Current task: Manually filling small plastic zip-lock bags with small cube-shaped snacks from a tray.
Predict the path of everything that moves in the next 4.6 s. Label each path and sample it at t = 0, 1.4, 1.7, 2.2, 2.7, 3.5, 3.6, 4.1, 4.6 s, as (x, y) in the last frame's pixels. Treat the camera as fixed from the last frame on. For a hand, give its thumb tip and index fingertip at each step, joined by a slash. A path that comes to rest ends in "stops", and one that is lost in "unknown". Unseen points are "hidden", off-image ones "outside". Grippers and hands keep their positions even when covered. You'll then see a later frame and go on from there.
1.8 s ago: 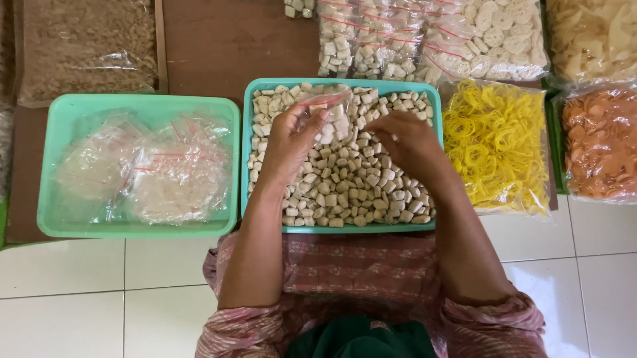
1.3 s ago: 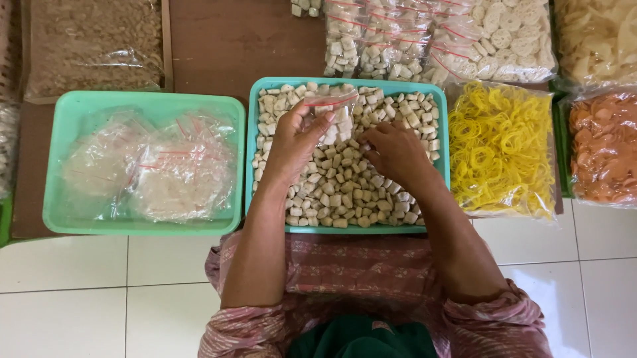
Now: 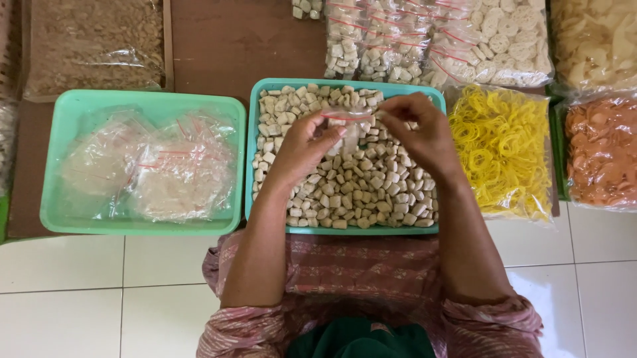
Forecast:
small zip-lock bag of cube snacks: (348, 131) (358, 147) (357, 147) (355, 144) (333, 116) (305, 98) (303, 98) (315, 101) (330, 109)
left hand: (341, 131)/(345, 116) (351, 148)/(356, 134) (351, 145)/(357, 132) (353, 137)/(364, 130) (313, 106)/(322, 97) (301, 99)/(294, 86) (301, 102)/(293, 87) (313, 116)/(302, 88) (314, 108)/(321, 96)
right hand: (379, 122)/(381, 108) (375, 138)/(369, 131) (376, 136)/(369, 128) (381, 132)/(374, 132) (373, 142)/(363, 135) (336, 145)/(327, 142) (342, 143)/(336, 138) (318, 160)/(313, 141) (332, 157)/(332, 153)

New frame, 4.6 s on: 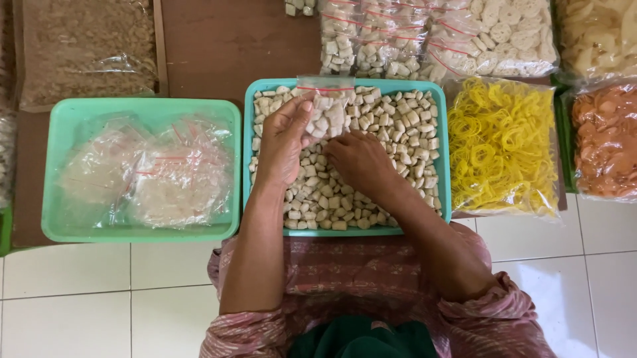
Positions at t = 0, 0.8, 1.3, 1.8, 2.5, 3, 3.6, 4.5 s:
small zip-lock bag of cube snacks: (325, 107) (327, 109) (329, 113) (328, 113) (325, 113) (334, 116) (357, 138) (357, 138)
left hand: (308, 107)/(316, 95) (316, 108)/(317, 97) (320, 112)/(320, 102) (318, 112)/(318, 101) (314, 112)/(316, 102) (325, 113)/(325, 102) (349, 139)/(351, 130) (346, 141)/(351, 130)
right hand: (330, 156)/(330, 152) (348, 146)/(342, 138) (391, 116)/(382, 104) (386, 125)/(384, 117) (347, 133)/(352, 126) (379, 116)/(374, 103) (378, 115)/(386, 105) (376, 121)/(380, 112)

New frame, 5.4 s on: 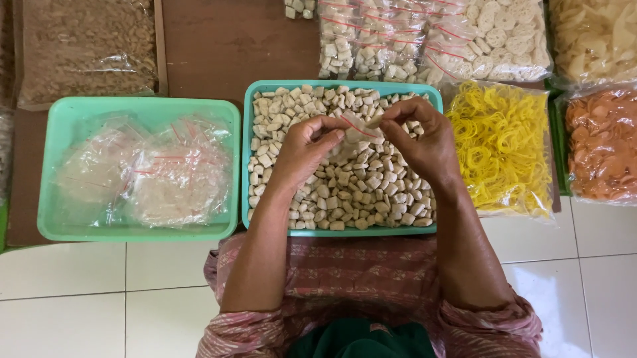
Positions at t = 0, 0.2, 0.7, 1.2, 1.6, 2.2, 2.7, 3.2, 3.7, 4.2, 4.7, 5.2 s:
cube-shaped snack piece: (374, 122) (372, 126) (359, 124) (355, 125) hidden hidden hidden hidden hidden hidden hidden hidden
left hand: (343, 138)/(348, 127) (343, 138)/(346, 127) (350, 135)/(356, 125) (342, 125)/(356, 120) (343, 122)/(356, 119) (349, 129)/(357, 121) (347, 131)/(356, 123) (347, 125)/(356, 117) (365, 147)/(363, 113) (356, 136)/(354, 103) (360, 135)/(360, 119) (354, 132)/(358, 126)
right hand: (380, 126)/(385, 117) (378, 129)/(383, 121) (367, 128)/(371, 119) (363, 130)/(362, 118) (367, 133)/(363, 125) (364, 132)/(362, 121) (367, 132)/(366, 123) (363, 138)/(360, 126) (359, 147)/(356, 124) (369, 139)/(376, 99) (377, 130)/(379, 103) (380, 127)/(381, 114)

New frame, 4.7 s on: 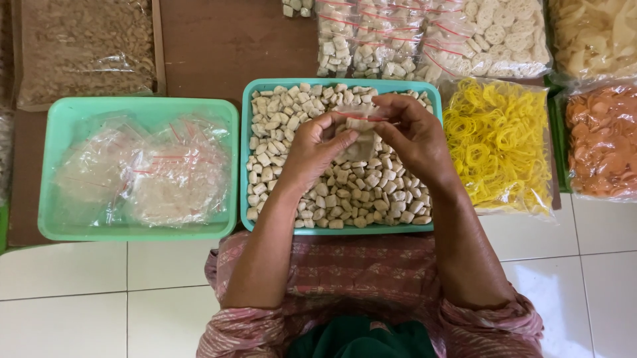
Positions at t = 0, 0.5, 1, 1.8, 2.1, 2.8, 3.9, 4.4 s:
small zip-lock bag of cube snacks: (357, 133) (355, 140) (354, 141) (355, 147) (355, 144) (348, 139) outside outside
left hand: (358, 133)/(358, 117) (352, 130)/(356, 124) (345, 120)/(353, 120) (351, 128)/(353, 127) (347, 121)/(355, 124) (344, 117)/(355, 118) (275, 87)/(302, 75) (282, 90)/(305, 78)
right hand: (375, 128)/(377, 100) (378, 125)/(380, 112) (372, 127)/(367, 118) (356, 130)/(360, 127) (358, 122)/(358, 122) (363, 135)/(364, 122) outside outside

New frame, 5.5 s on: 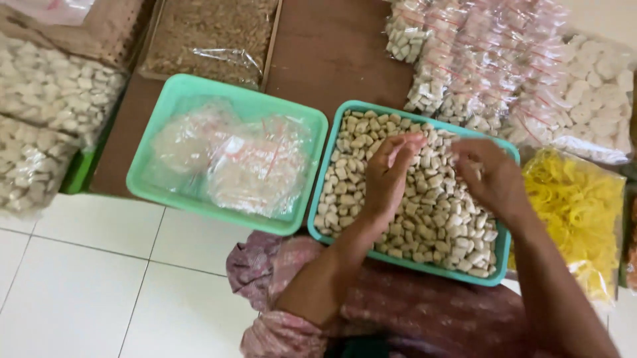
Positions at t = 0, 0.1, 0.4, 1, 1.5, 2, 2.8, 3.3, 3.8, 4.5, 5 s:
small clear zip-lock bag: hidden hidden hidden hidden hidden hidden (269, 182) (390, 170) (455, 170) (434, 185) (431, 205)
left hand: (412, 149)/(419, 139) (416, 156)/(422, 146) (404, 175)/(423, 160) (291, 186)/(273, 157) (278, 176)/(273, 174) (284, 185)/(270, 171) (266, 169)/(261, 169) (378, 184)/(371, 178) (448, 198)/(422, 158) (439, 200)/(422, 192) (430, 216)/(419, 208)
right hand: (458, 160)/(454, 149) (453, 202)/(446, 188) (451, 209)/(443, 201) (457, 212)/(449, 204) (455, 209)/(448, 203) (454, 208)/(447, 203) (456, 210)/(450, 204) (412, 213)/(435, 183) (461, 191)/(457, 183) (461, 193)/(470, 167) (433, 222)/(439, 214)

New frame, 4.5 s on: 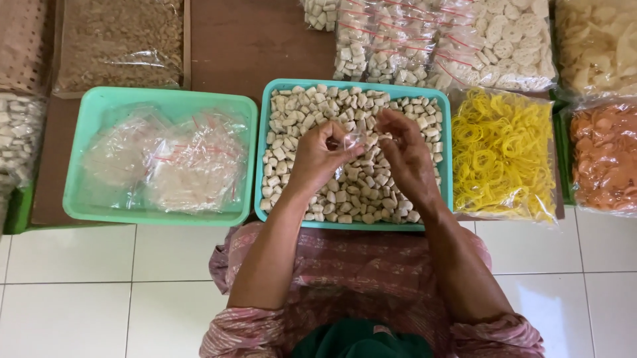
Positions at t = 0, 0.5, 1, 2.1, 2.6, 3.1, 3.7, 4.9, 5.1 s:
small clear zip-lock bag: (356, 137) (360, 157) (369, 144) (368, 137) (366, 138) (333, 108) (334, 106) (363, 121) (345, 109)
left hand: (363, 150)/(348, 147) (362, 169)/(352, 163) (356, 146)/(355, 145) (356, 139)/(353, 137) (354, 134)/(356, 139) (323, 101)/(319, 107) (321, 104)/(321, 110) (348, 123)/(358, 126) (329, 115)/(338, 115)
right hand: (382, 139)/(384, 113) (364, 173)/(367, 164) (380, 163)/(367, 155) (385, 127)/(377, 129) (374, 131)/(370, 133) (326, 170)/(324, 158) (340, 164)/(340, 160) (390, 121)/(383, 116) (351, 165)/(350, 158)

